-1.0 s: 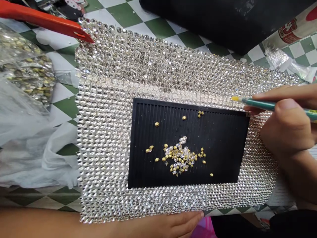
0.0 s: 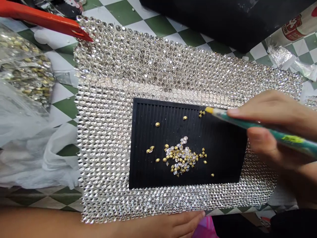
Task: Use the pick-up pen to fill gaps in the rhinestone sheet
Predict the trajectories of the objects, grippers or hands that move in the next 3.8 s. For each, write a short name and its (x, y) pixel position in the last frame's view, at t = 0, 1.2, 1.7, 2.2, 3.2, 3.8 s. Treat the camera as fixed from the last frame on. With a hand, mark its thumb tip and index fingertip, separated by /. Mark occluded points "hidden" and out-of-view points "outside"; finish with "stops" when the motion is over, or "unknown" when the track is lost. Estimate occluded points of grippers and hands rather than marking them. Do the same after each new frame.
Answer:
green pick-up pen with yellow tip: (282, 137) (274, 142) hidden hidden (274, 140) (294, 112)
left hand: (178, 231)/(197, 227) (179, 232)/(198, 225) (177, 232)/(199, 227) (170, 229)/(198, 227) (178, 232)/(200, 226) (176, 231)/(200, 227)
right hand: (244, 125)/(226, 116) (232, 130)/(220, 123) unknown

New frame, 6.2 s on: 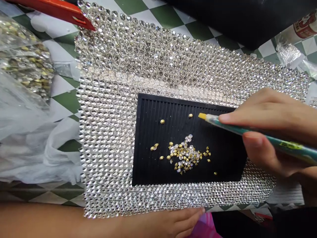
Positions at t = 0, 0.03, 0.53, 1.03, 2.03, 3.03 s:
green pick-up pen with yellow tip: hidden hidden hidden (270, 150) (272, 156) (314, 108)
small gold-backed rhinestone: (190, 116) (190, 116) (191, 120) (192, 124) hidden hidden

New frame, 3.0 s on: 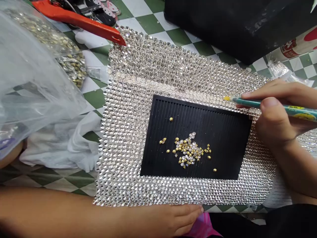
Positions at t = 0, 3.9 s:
green pick-up pen with yellow tip: (290, 110) outside
right hand: (263, 97)/(244, 100) (257, 119)/(244, 119)

